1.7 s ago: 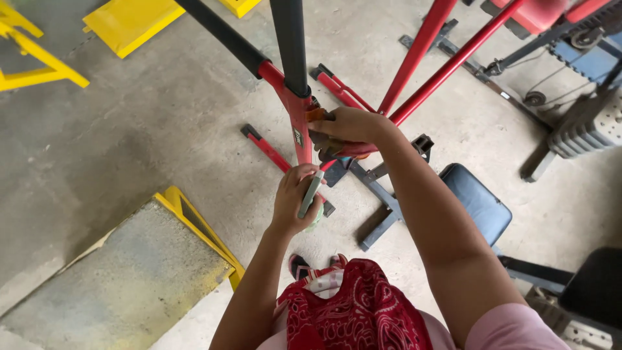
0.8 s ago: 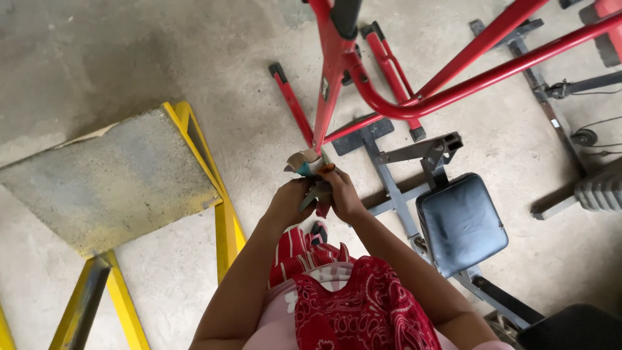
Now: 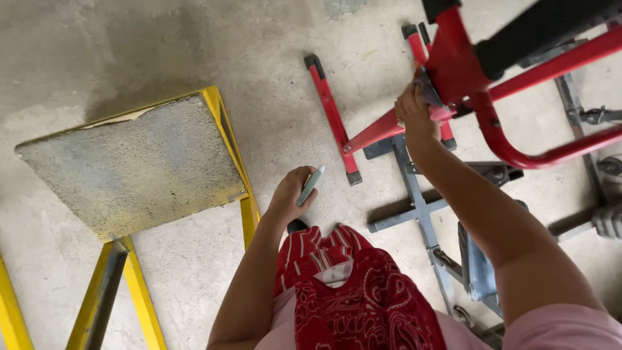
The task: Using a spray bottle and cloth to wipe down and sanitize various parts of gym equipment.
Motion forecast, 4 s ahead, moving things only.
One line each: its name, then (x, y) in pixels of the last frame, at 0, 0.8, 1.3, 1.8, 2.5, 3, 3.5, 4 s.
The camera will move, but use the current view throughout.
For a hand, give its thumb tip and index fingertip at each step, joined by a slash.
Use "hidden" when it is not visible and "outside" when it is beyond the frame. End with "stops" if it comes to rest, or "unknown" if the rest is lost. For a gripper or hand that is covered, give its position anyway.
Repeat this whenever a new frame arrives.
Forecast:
green spray bottle: (309, 189) (272, 141) (271, 114) (275, 114) (277, 133) (279, 120) (281, 120) (283, 97)
multicolored cleaning cloth: (426, 91) (368, 136) (350, 136) (347, 127) (298, 111) outside (373, 14) (357, 71)
left hand: (314, 189)/(314, 170) (285, 145)/(286, 129) (281, 123)/(286, 103) (283, 125)/(290, 103) (290, 135)/(287, 122) (286, 117)/(285, 110) (291, 119)/(296, 104) (293, 98)/(297, 81)
right hand: (414, 119)/(402, 94) (370, 147)/(364, 137) (341, 134)/(343, 130) (341, 134)/(338, 128) (304, 107)/(296, 105) (340, 5)/outside (366, 3)/(391, 23) (346, 70)/(360, 59)

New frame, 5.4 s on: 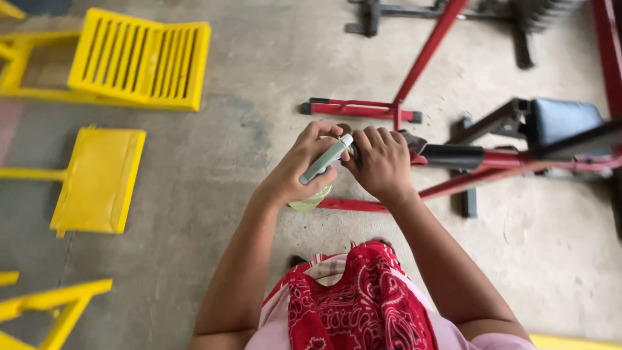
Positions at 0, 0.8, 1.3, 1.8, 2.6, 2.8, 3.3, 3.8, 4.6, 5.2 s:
green spray bottle: (318, 173) (352, 200) (343, 186) (333, 171) (257, 128) (254, 128) (249, 74) outside outside outside
multicolored cleaning cloth: (381, 142) (446, 163) (438, 144) (408, 131) (289, 99) (281, 91) (272, 29) outside outside outside
left hand: (330, 170)/(342, 159) (355, 210)/(358, 189) (347, 194)/(353, 174) (340, 183)/(353, 165) (272, 130)/(269, 123) (269, 126)/(269, 116) (257, 79)/(255, 63) outside outside outside
right hand: (340, 154)/(354, 139) (440, 149)/(446, 168) (446, 136)/(442, 137) (398, 133)/(403, 124) (314, 96)/(294, 81) (304, 85)/(285, 67) (300, 18)/(275, 1) outside outside outside

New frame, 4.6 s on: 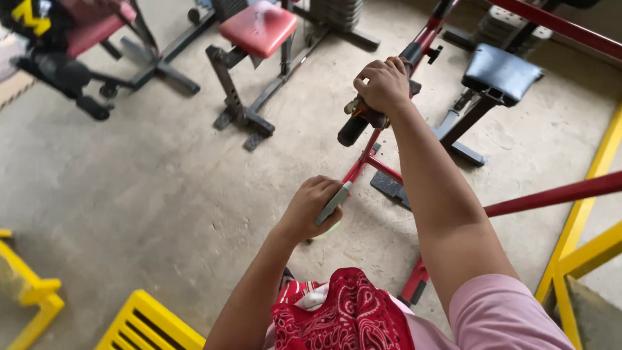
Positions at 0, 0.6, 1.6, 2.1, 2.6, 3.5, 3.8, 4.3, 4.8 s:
green spray bottle: (330, 208) (278, 174) (322, 167) (329, 160) (302, 153) (320, 148) (335, 178) (348, 202) (351, 215)
multicolored cleaning cloth: (377, 105) (332, 125) (390, 62) (384, 78) (335, 102) (347, 90) (361, 143) (380, 186) (376, 196)
left hand: (338, 209)/(345, 192) (287, 169)/(301, 159) (326, 174)/(345, 165) (338, 165)/(351, 150) (311, 149)/(319, 143) (329, 146)/(334, 130) (341, 179)/(341, 159) (360, 204)/(362, 192) (362, 218)/(367, 212)
right hand: (355, 82)/(358, 86) (319, 119)/(355, 91) (390, 41)/(392, 55) (383, 56)/(382, 70) (326, 94)/(324, 106) (350, 73)/(339, 89) (386, 125)/(357, 127) (401, 186)/(381, 179) (388, 190)/(378, 188)

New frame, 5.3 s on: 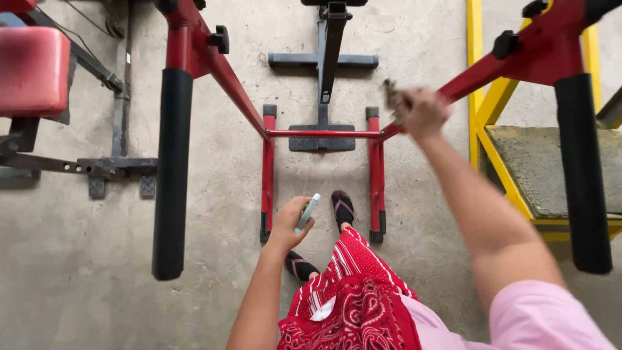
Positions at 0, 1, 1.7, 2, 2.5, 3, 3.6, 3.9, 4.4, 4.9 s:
green spray bottle: (305, 216) (320, 158) (313, 166) (315, 168) (317, 169) (321, 166) (319, 168) (312, 151) (307, 96) (289, 9)
multicolored cleaning cloth: (403, 105) (388, 127) (334, 134) (310, 134) (359, 143) (333, 164) (329, 161) (325, 142) (348, 54) outside
left hand: (311, 222)/(311, 202) (323, 161)/(322, 148) (317, 167)/(314, 157) (319, 170)/(316, 159) (321, 171)/(319, 161) (322, 172)/(322, 158) (319, 174)/(316, 160) (316, 155)/(311, 142) (315, 87)/(308, 70) outside
right hand: (393, 96)/(400, 100) (375, 132)/(377, 125) (317, 139)/(327, 127) (304, 145)/(298, 129) (363, 147)/(365, 144) (338, 167)/(337, 160) (340, 155)/(328, 149) (338, 134)/(324, 137) (366, 40)/(353, 41) outside

